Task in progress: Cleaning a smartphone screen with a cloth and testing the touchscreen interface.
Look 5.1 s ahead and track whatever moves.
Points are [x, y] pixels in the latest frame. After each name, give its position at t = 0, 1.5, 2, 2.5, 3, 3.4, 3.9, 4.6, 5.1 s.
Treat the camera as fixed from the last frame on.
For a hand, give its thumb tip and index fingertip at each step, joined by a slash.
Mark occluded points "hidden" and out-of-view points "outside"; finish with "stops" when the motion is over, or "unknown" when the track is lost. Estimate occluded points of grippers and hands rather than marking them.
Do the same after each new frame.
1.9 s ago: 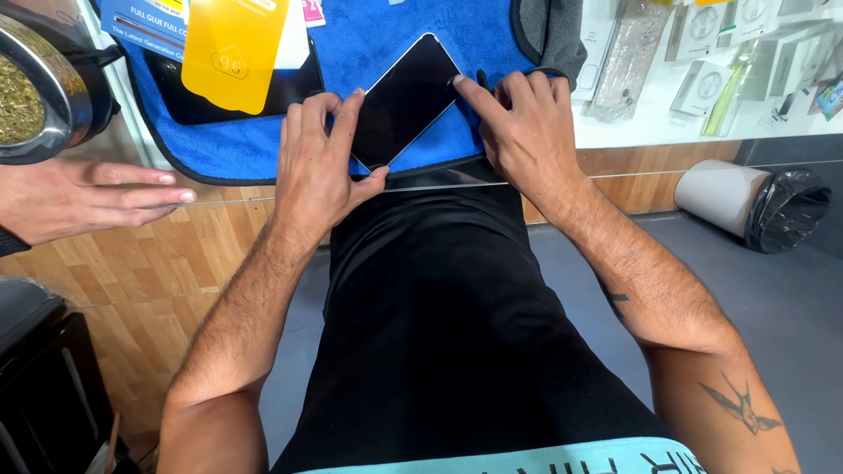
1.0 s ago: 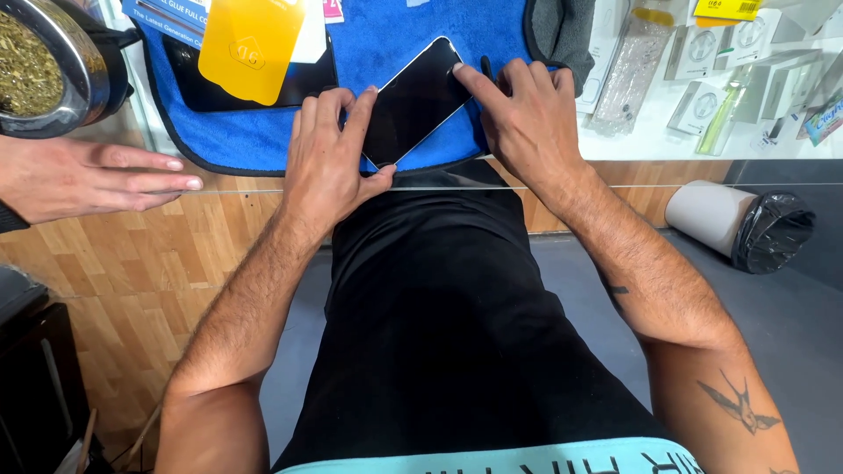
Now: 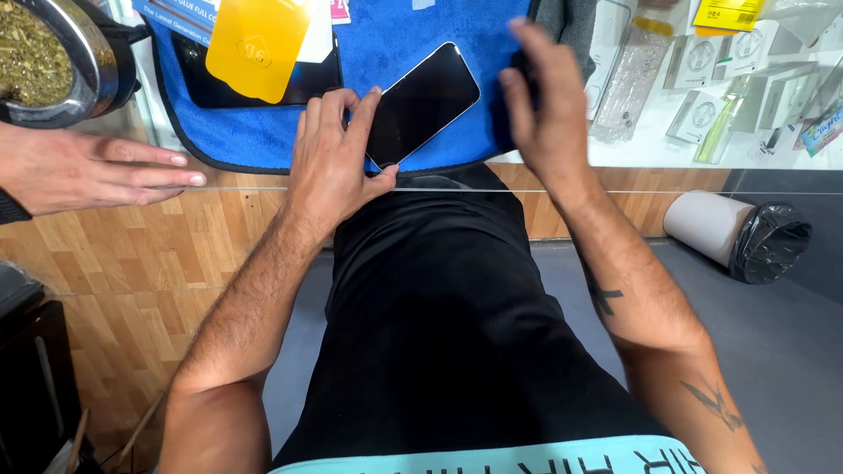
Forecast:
pale pink smartphone: [420, 105] [400, 116] [418, 100] [426, 104] [415, 73] [421, 117] [425, 103] [429, 102] [418, 108]
blue and gray microfiber cloth: [382, 39] [388, 30] [379, 35] [385, 29] outside [386, 29] [391, 22] [392, 28] [384, 39]
left hand: [395, 162]/[375, 84] [395, 157]/[369, 63] [393, 156]/[371, 61] [396, 155]/[376, 61] [390, 162]/[373, 63] [407, 167]/[386, 68] stops
right hand: [518, 65]/[548, 14] [417, 123]/[409, 105] [450, 140]/[443, 131] [473, 130]/[467, 123] [457, 126]/[453, 115] [447, 120]/[444, 94] [469, 114]/[459, 89] [467, 139]/[457, 121] [439, 152]/[427, 134]

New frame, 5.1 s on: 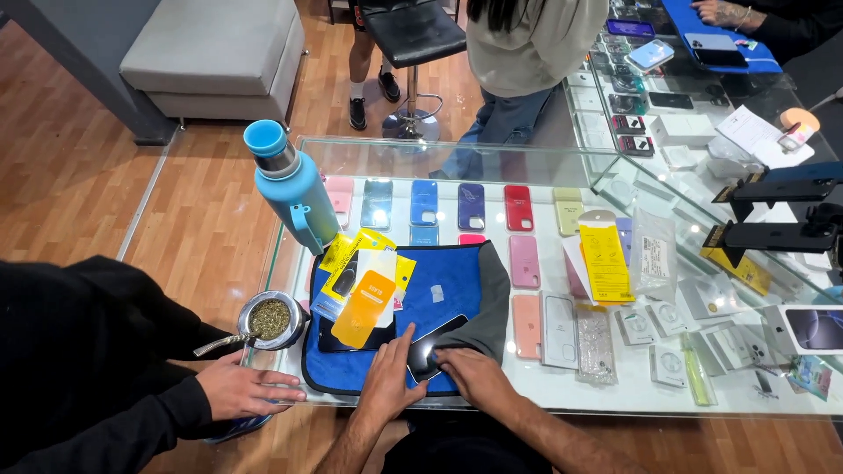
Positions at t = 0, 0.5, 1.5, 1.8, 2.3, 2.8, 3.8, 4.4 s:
left hand: [428, 381]/[414, 325] [428, 383]/[415, 325] [423, 376]/[403, 319] [420, 384]/[404, 326] [418, 381]/[400, 323] stops
right hand: [448, 370]/[440, 359] [450, 362]/[444, 353] [467, 336]/[462, 333] [459, 359]/[454, 359] [448, 346]/[446, 346] [438, 341]/[433, 338] [444, 372]/[440, 369] [464, 356]/[459, 350]

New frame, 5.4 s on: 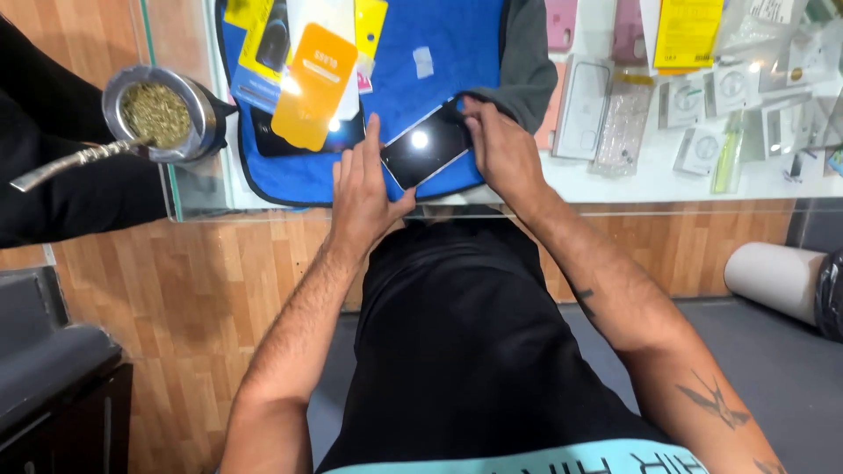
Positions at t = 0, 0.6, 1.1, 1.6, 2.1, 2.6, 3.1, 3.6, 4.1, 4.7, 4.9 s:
pale pink smartphone: [429, 142] [438, 138] [430, 137] [422, 132] [432, 134] [547, 60] [468, 94] [443, 112] stops
blue and gray microfiber cloth: [395, 79] [409, 92] [397, 106] [385, 80] stops
left hand: [408, 192]/[377, 118] [407, 181]/[386, 138] [407, 182]/[372, 120] [405, 180]/[374, 127] [414, 174]/[382, 124] [412, 156]/[327, 97] [433, 137]/[441, 118] [408, 130]/[414, 109] [412, 124]/[419, 102] stops
right hand: [473, 121]/[472, 116] [557, 109]/[554, 104] [546, 96]/[549, 84] [538, 111]/[578, 73] [441, 163]/[413, 102] [534, 123]/[515, 23] [442, 147]/[488, 65] [467, 133]/[478, 92] [483, 126]/[484, 91] [456, 178]/[483, 93] [452, 185]/[483, 91]

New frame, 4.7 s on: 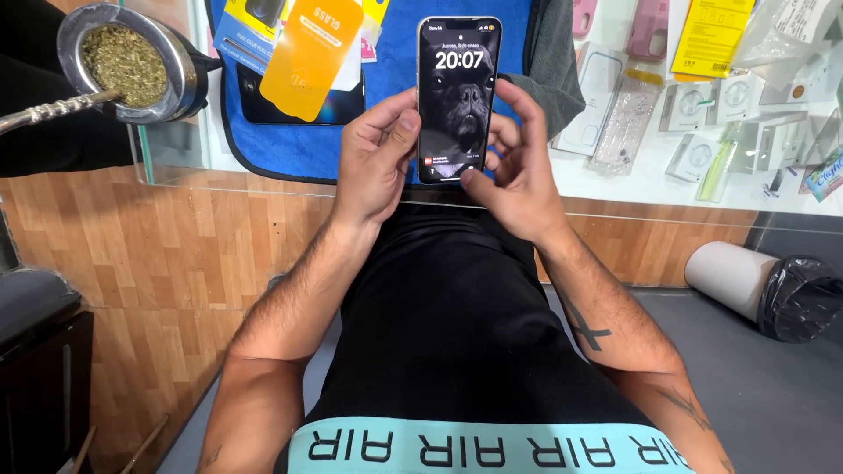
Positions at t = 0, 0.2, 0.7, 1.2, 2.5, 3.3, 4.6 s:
pale pink smartphone: [457, 100] [456, 102] [457, 103] [460, 97] [487, 65] outside outside
left hand: [413, 111]/[430, 86] [413, 114]/[430, 87] [415, 113]/[430, 89] [416, 111]/[429, 89] [441, 96]/[448, 75] [506, 123]/[489, 47] [500, 92]/outside
right hand: [459, 175]/[498, 86] [454, 182]/[499, 85] [478, 159]/[501, 92] [459, 172]/[504, 86] [524, 93]/[475, 81] outside outside

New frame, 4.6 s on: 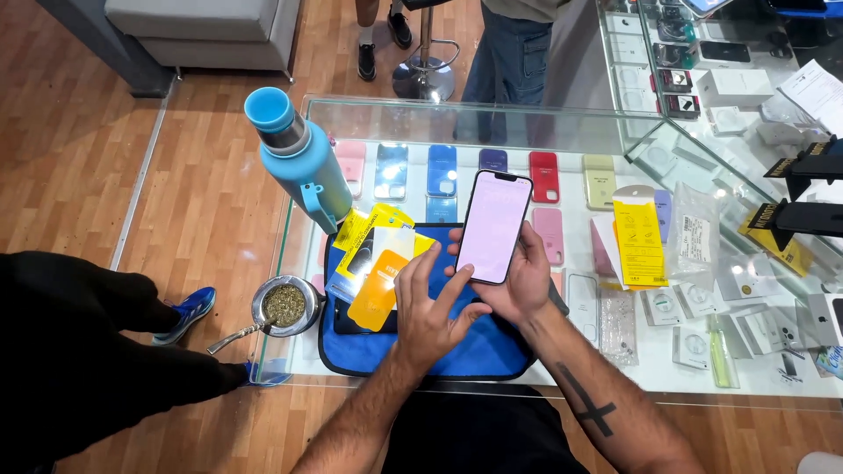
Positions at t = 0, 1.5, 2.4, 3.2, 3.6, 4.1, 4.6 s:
pale pink smartphone: [494, 226] [511, 221] [535, 198] [555, 191] [554, 185] [547, 171] [525, 77]
left hand: [491, 309]/[471, 266] [504, 305]/[484, 260] [492, 233]/[478, 209] [511, 214]/[503, 201] [512, 211]/[499, 196] [517, 196]/[484, 158] [488, 113]/[450, 89]
right hand: [527, 221]/[473, 214] [544, 221]/[489, 212] [555, 202]/[521, 177] [570, 205]/[548, 181] [562, 198]/[551, 175] [532, 184]/[575, 152] [515, 93]/[527, 58]

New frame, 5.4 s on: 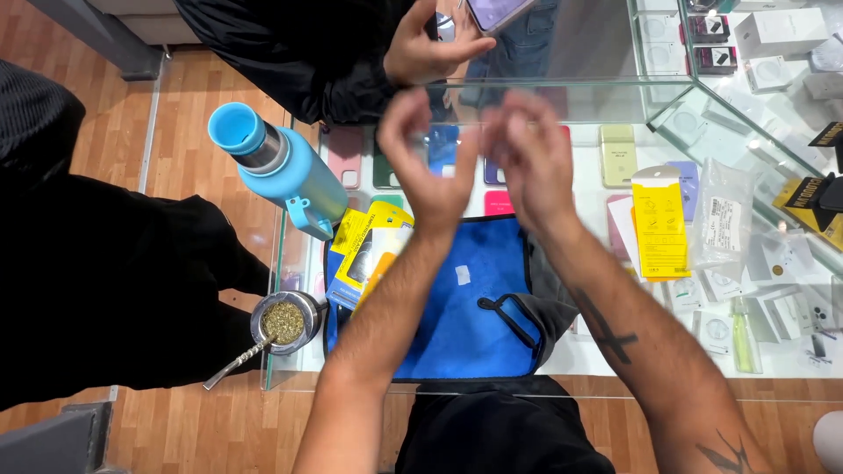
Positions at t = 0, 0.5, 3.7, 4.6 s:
left hand: [486, 154]/[434, 133] [484, 323]/[476, 312] [469, 320]/[464, 312] [473, 319]/[468, 314]
right hand: [509, 150]/[509, 132] [499, 299]/[492, 288] [466, 53]/[506, 8] [517, 319]/[515, 316]

